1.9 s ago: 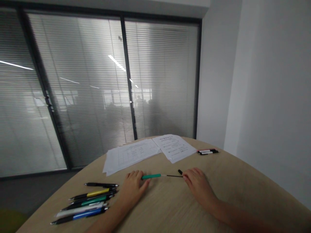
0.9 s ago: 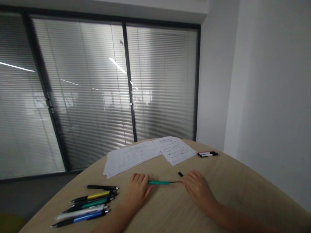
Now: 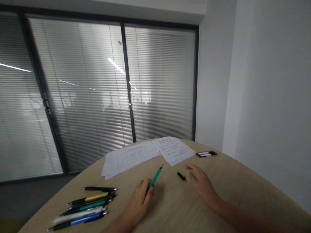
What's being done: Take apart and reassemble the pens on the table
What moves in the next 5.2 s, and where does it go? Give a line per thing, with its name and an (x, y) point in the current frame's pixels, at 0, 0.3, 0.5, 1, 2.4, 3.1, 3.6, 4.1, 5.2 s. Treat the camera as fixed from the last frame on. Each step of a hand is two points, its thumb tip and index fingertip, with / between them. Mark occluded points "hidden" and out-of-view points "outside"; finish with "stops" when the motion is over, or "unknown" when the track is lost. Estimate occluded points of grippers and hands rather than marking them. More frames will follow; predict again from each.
green pen: (155, 178) (156, 178) (157, 178) (159, 180) (159, 181) (161, 182) (163, 186) (165, 188) (162, 184)
small metal spring: hidden hidden hidden hidden (180, 174) (179, 178) (179, 182) hidden hidden
left hand: (152, 187)/(153, 193) (153, 187)/(154, 190) (153, 186)/(155, 190) (154, 188)/(157, 188) (149, 186)/(153, 184) (149, 187)/(154, 185) (152, 188)/(156, 187) stops
right hand: (192, 174)/(185, 168) (191, 178)/(182, 171) (190, 181)/(182, 174) (190, 179)/(183, 178) (187, 176)/(185, 178) (186, 177)/(184, 180) (184, 180)/(182, 184) (183, 183)/(182, 188) (191, 174)/(189, 175)

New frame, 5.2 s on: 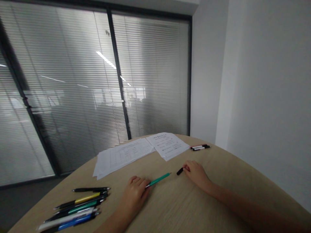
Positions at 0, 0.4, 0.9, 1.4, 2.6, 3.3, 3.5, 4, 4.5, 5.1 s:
green pen: (156, 181) (158, 182) (158, 181) (156, 179) (158, 181) (159, 181) (159, 181) (159, 183) (159, 183) (161, 189)
black pen grip sleeve: (180, 171) (176, 175) (176, 173) (181, 172) (180, 173) (176, 174) (175, 174) (175, 176) (175, 176) (174, 183)
left hand: (148, 186)/(151, 185) (148, 187)/(152, 187) (148, 186)/(152, 186) (147, 185)/(150, 184) (148, 185)/(152, 186) (148, 186)/(152, 187) (148, 186)/(151, 188) (150, 187)/(153, 187) (152, 189)/(151, 190) (158, 189)/(154, 196)
right hand: (185, 168)/(183, 169) (176, 177)/(173, 176) (177, 176)/(173, 174) (185, 165)/(182, 164) (183, 174)/(175, 171) (176, 176)/(170, 176) (178, 177)/(169, 173) (179, 178)/(170, 175) (178, 179)/(170, 176) (174, 186)/(169, 183)

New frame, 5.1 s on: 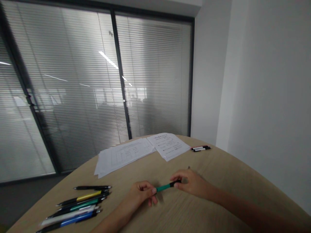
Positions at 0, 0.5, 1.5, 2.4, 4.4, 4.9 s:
green pen: (161, 188) (160, 187) (158, 179) stops
black pen grip sleeve: (174, 183) (172, 183) (170, 173) stops
silver pen tip cone: hidden hidden (188, 166) (178, 168) stops
left hand: (158, 188)/(154, 195) (158, 186)/(154, 195) (155, 186)/(151, 183) (154, 184)/(152, 184) (154, 183)/(154, 182) (155, 183)/(153, 181)
right hand: (175, 186)/(169, 183) (176, 184)/(172, 184) (191, 168)/(187, 165) (179, 170)/(176, 168) (180, 160)/(176, 176) (176, 170)/(179, 173)

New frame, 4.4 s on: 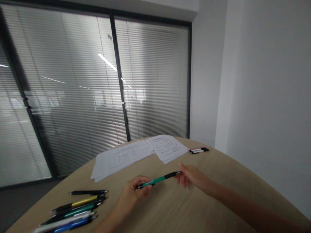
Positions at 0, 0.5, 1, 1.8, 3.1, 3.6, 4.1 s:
left hand: (152, 186)/(152, 185) (153, 186)/(151, 185) (152, 186)/(150, 185) (154, 188)/(152, 188) (153, 184)/(151, 186) (151, 186)/(151, 186) (154, 181)/(150, 193)
right hand: (178, 163)/(174, 179) (174, 173)/(177, 176) (175, 177)/(174, 173) (176, 176)/(179, 180) (177, 175)/(176, 178) (175, 176)/(182, 185) (175, 172)/(180, 185)

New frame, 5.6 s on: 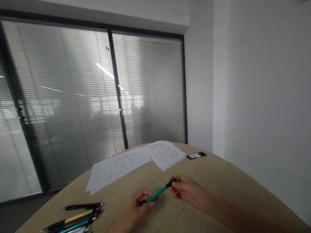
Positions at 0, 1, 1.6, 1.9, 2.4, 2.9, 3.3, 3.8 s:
green pen: (159, 192) hidden (191, 177) stops
black pen grip sleeve: (171, 183) hidden (192, 191) stops
silver pen tip cone: (177, 178) hidden (193, 199) stops
left hand: (158, 204)/(154, 200) (150, 191)/(150, 188) (143, 192)/(145, 190) (143, 194)/(146, 192) stops

